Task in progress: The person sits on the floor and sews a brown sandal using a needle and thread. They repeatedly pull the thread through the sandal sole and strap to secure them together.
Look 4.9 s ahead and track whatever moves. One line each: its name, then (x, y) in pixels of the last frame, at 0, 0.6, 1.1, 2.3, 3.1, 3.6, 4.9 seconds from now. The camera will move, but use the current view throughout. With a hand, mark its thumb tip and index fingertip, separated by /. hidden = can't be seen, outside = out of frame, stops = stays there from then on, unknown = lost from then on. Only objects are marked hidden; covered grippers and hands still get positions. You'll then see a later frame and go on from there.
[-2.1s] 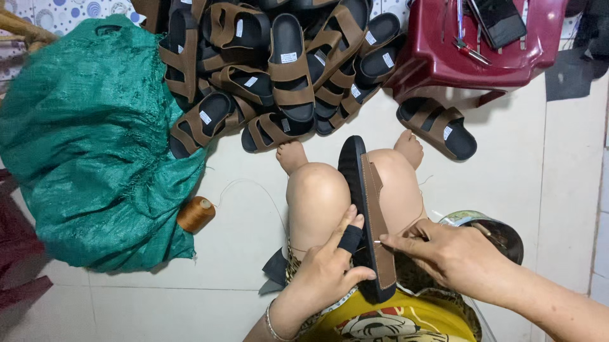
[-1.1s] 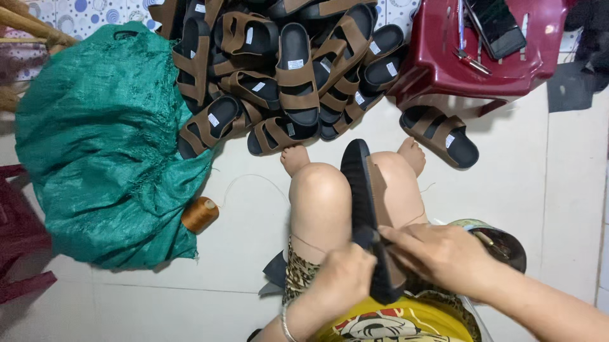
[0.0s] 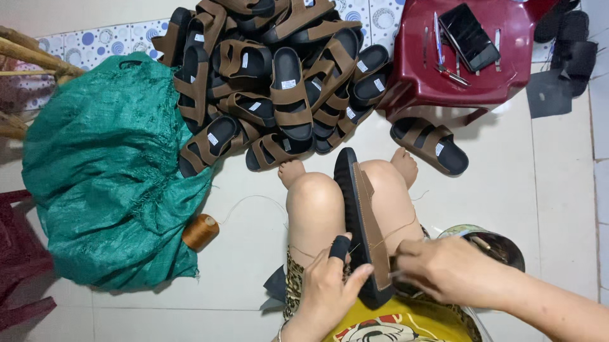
sewing awl needle: (398, 274) (568, 159) hidden (373, 239) (369, 233) (434, 235) hidden
thin brown thread: (383, 239) (372, 250) (322, 228) (402, 207) (354, 245) (384, 230) (355, 240)
left hand: (369, 267)/(347, 236) (318, 260)/(341, 247) (245, 177)/(258, 171) (363, 269)/(349, 218) (345, 249)/(331, 250) (349, 245)/(342, 257) (358, 249)/(348, 210)
right hand: (399, 279)/(411, 273) (551, 150)/(551, 137) (384, 254)/(373, 263) (400, 251)/(372, 235) (378, 241)/(368, 220) (443, 243)/(415, 211) (385, 249)/(369, 226)

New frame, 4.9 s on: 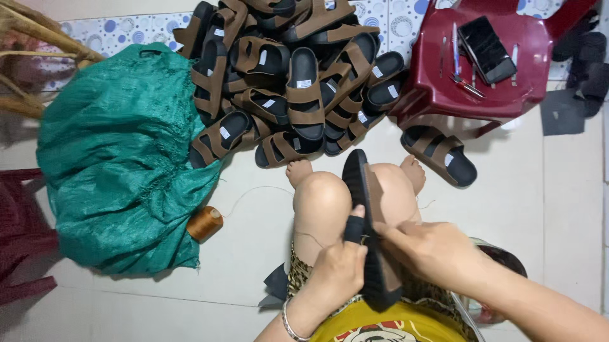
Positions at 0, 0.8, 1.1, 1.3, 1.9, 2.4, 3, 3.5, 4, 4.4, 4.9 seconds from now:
sewing awl needle: hidden hidden hidden (409, 238) hidden hidden (454, 204) (377, 233) (376, 233) (384, 228) (483, 230)
thin brown thread: (362, 239) (380, 236) (380, 235) (380, 238) (379, 233) (332, 226) (336, 239) (405, 208) (405, 208) (362, 242) (392, 230)
left hand: (364, 248)/(357, 209) (352, 245)/(350, 236) (354, 250)/(353, 232) (354, 250)/(355, 233) (317, 237)/(308, 255) (250, 193)/(274, 200) (248, 206)/(254, 221) (364, 259)/(350, 206) (373, 255)/(358, 204) (350, 253)/(353, 241) (335, 232)/(325, 214)
right hand: (391, 250)/(378, 226) (401, 253)/(398, 226) (401, 248)/(399, 233) (406, 246)/(405, 244) (457, 185)/(451, 186) (394, 266)/(388, 254) (434, 184)/(433, 171) (399, 250)/(377, 228) (399, 250)/(378, 226) (385, 240)/(379, 214) (472, 238)/(446, 209)

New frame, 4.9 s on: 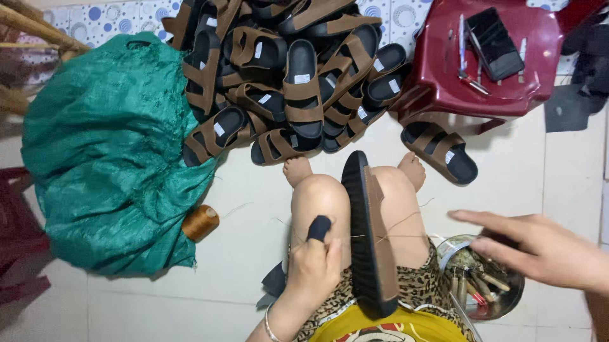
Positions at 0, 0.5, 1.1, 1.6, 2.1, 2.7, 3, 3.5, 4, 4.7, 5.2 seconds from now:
brown sandal with black sole: (372, 234) (372, 234) (369, 238) (377, 272) (376, 270) (375, 268) stops
sewing awl needle: (489, 237) (436, 234) (496, 231) (541, 228) (487, 247) (422, 270) (388, 282) (385, 276) (369, 271) (481, 277) (529, 251)
thin brown thread: (394, 236) (382, 233) (387, 236) (392, 282) (344, 259) (388, 279) (414, 242) (414, 242) (414, 242) (396, 275) (397, 273)
left hand: (335, 241)/(325, 221) (370, 274)/(348, 262) (395, 285)/(352, 229) (345, 296)/(350, 315) (292, 187)/(325, 200) (263, 219)/(257, 215) (370, 309)/(359, 245) (371, 303)/(361, 244) (372, 298)/(354, 239) (324, 256)/(328, 244) (336, 264)/(333, 242)
right hand: (478, 246)/(451, 215) (412, 247)/(404, 225) (393, 234)/(393, 231) (517, 221)/(523, 204) (414, 322)/(400, 330) (444, 281)/(432, 252) (407, 300)/(386, 277) (425, 303)/(388, 273) (378, 281)/(374, 262) (474, 288)/(447, 251) (413, 311)/(404, 277)

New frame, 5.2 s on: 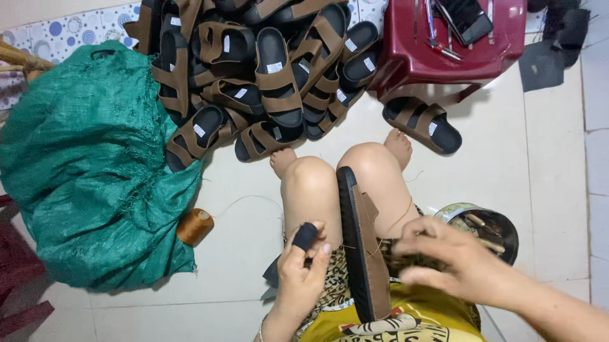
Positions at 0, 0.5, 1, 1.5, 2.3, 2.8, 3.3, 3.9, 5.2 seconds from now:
sewing awl needle: (512, 212) (558, 180) (605, 146) (513, 186) (380, 242) (373, 241) (374, 238) (456, 233) hidden
thin brown thread: (381, 247) (380, 246) (369, 249) (316, 215) (333, 239) (397, 219) (354, 250) (388, 238) (381, 238)
left hand: (325, 247)/(321, 226) (339, 252)/(342, 239) (267, 230)/(278, 235) (222, 131)/(245, 143) (310, 229)/(316, 211) (361, 269)/(345, 210) (340, 256)/(330, 253) (313, 240)/(312, 227) (272, 244)/(271, 243)
right hand: (403, 283)/(392, 252) (429, 262)/(400, 247) (581, 129)/(579, 130) (400, 278)/(387, 281) (406, 256)/(379, 237) (415, 257)/(374, 237) (381, 247)/(376, 227) (451, 245)/(430, 219) (599, 135)/(577, 148)

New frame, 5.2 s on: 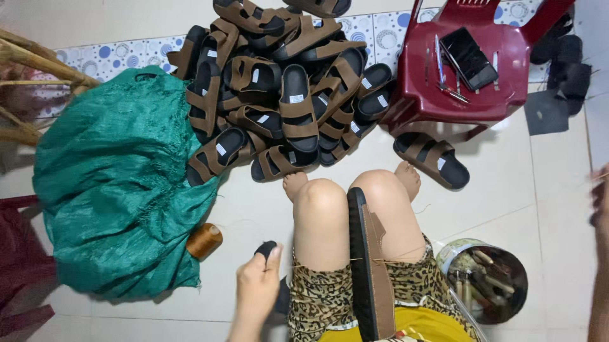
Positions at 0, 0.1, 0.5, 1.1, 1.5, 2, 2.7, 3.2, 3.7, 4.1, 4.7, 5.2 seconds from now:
sewing awl needle: hidden hidden hidden (425, 210) (435, 233) (377, 256) (357, 256) (374, 252) (427, 246) (417, 238) (433, 224) (419, 228)
thin brown thread: (386, 259) (379, 263) (318, 230) (345, 251) (331, 265) (409, 227) (409, 227) (364, 254) (386, 248) (385, 246) (399, 230) (382, 245)
left hand: (282, 258)/(281, 257) (293, 274)/(294, 283) (236, 196)/(259, 193) (195, 206)/(205, 215) (216, 233)/(207, 240) (364, 278)/(352, 219) (363, 276)/(346, 228) (361, 267)/(358, 261) (293, 232)/(284, 219) (376, 269)/(350, 232) (358, 267)/(344, 260) (330, 264)/(330, 255)

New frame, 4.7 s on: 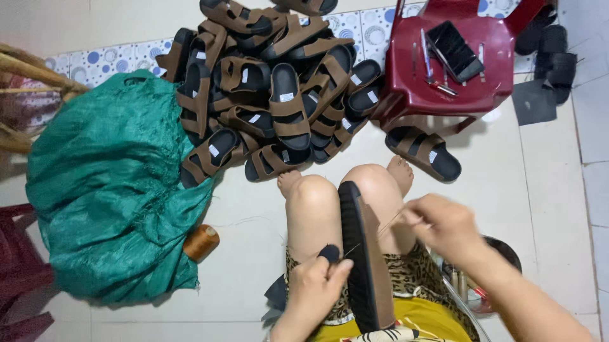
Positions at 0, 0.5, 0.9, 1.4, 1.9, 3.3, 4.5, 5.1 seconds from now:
sewing awl needle: (421, 220) (407, 226) (398, 232) (392, 255) (482, 193) (368, 243) (358, 242) (368, 241)
thin brown thread: (386, 228) (371, 244) (368, 242) (371, 242) (367, 255) (396, 219) (396, 219) (355, 246)
left hand: (349, 266)/(335, 260) (321, 264)/(322, 256) (360, 269)/(349, 267) (346, 262)/(343, 249) (324, 258)/(340, 259) (353, 265)/(338, 212) (356, 261)/(337, 210) (357, 258)/(356, 244)
right hand: (404, 219)/(403, 218) (390, 229)/(383, 221) (380, 237)/(380, 234) (396, 250)/(384, 238) (462, 191)/(461, 176) (388, 257)/(367, 238) (371, 254)/(366, 236) (379, 249)/(367, 226)

